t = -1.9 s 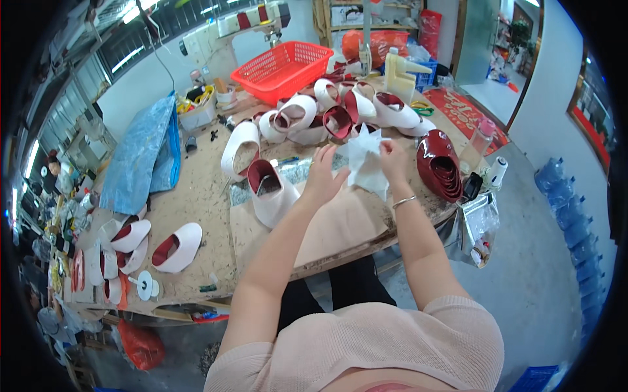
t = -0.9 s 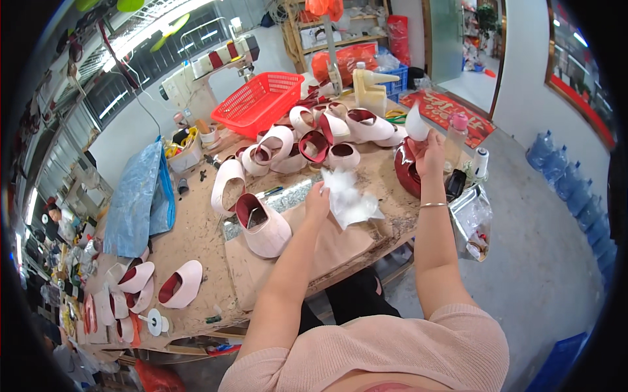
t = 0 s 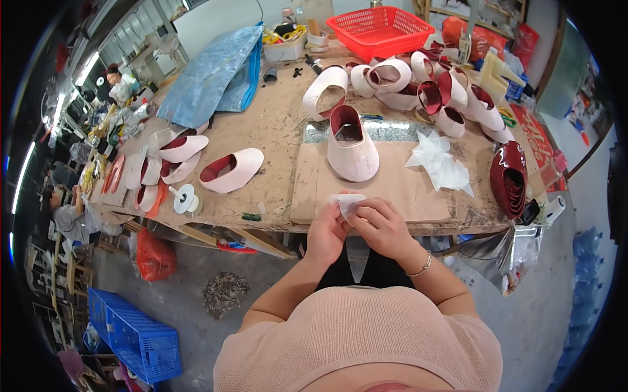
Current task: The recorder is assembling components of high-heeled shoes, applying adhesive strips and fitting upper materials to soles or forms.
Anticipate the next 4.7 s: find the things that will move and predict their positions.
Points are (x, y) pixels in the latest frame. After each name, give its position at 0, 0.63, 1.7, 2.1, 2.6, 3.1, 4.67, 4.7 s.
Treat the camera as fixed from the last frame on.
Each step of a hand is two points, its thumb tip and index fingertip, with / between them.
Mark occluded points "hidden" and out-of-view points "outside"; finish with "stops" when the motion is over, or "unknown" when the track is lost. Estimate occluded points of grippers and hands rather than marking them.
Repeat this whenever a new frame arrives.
white adhesive reinforcement piece: (346, 204) (346, 189) (315, 195) (353, 204) (393, 196) (366, 195) hidden hidden
burgundy shoe upper with white backing: (351, 144) (351, 144) (351, 159) (349, 162) (361, 169) (358, 168) (352, 169) (335, 169)
left hand: (338, 205)/(342, 188) (342, 218)/(340, 196) (311, 204)/(311, 189) (338, 202)/(344, 182) (363, 190)/(369, 170) (355, 199)/(346, 175) (324, 196)/(317, 179) (325, 184)/(319, 169)
right hand: (359, 227)/(356, 218) (347, 207)/(347, 200) (354, 173)/(351, 159) (366, 203)/(364, 198) (406, 194)/(405, 193) (376, 193)/(379, 183) (369, 204)/(365, 195) (357, 206)/(350, 198)

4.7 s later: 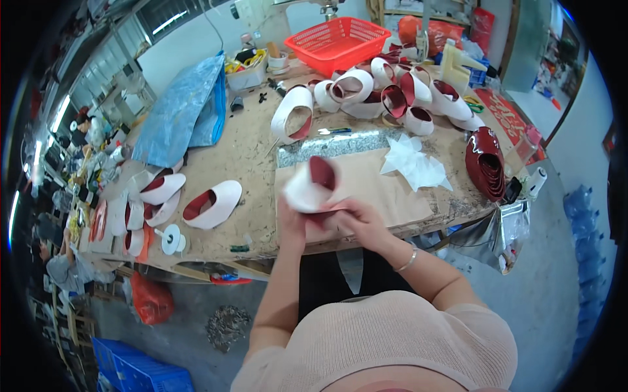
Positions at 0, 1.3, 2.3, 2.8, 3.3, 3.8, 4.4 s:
burgundy shoe upper with white backing: (313, 189) (314, 179) (315, 191) (326, 209) (337, 134) (350, 171) (344, 172)
left hand: (306, 205)/(298, 191) (284, 175)/(297, 170) (288, 192)/(302, 184) (279, 180)/(297, 171) (319, 198)/(332, 179) (348, 212)/(344, 209) (345, 207)/(342, 204)
right hand: (340, 221)/(333, 215) (328, 148)/(327, 147) (327, 168)/(315, 172) (337, 167)/(324, 166) (345, 194)/(343, 190) (373, 215)/(365, 206) (368, 213)/(366, 206)

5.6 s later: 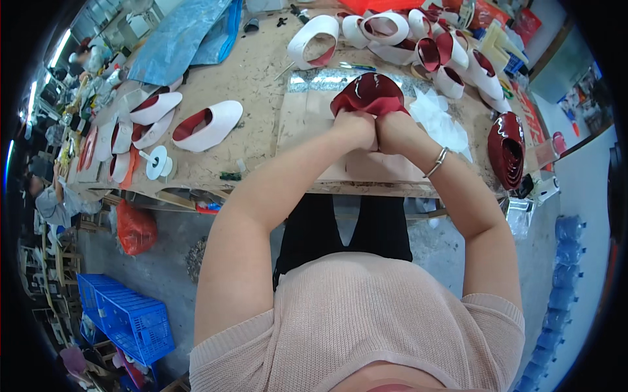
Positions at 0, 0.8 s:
left hand: (376, 148)/(363, 131) (350, 152)/(356, 133)
right hand: (379, 141)/(381, 134) (369, 169)/(373, 149)

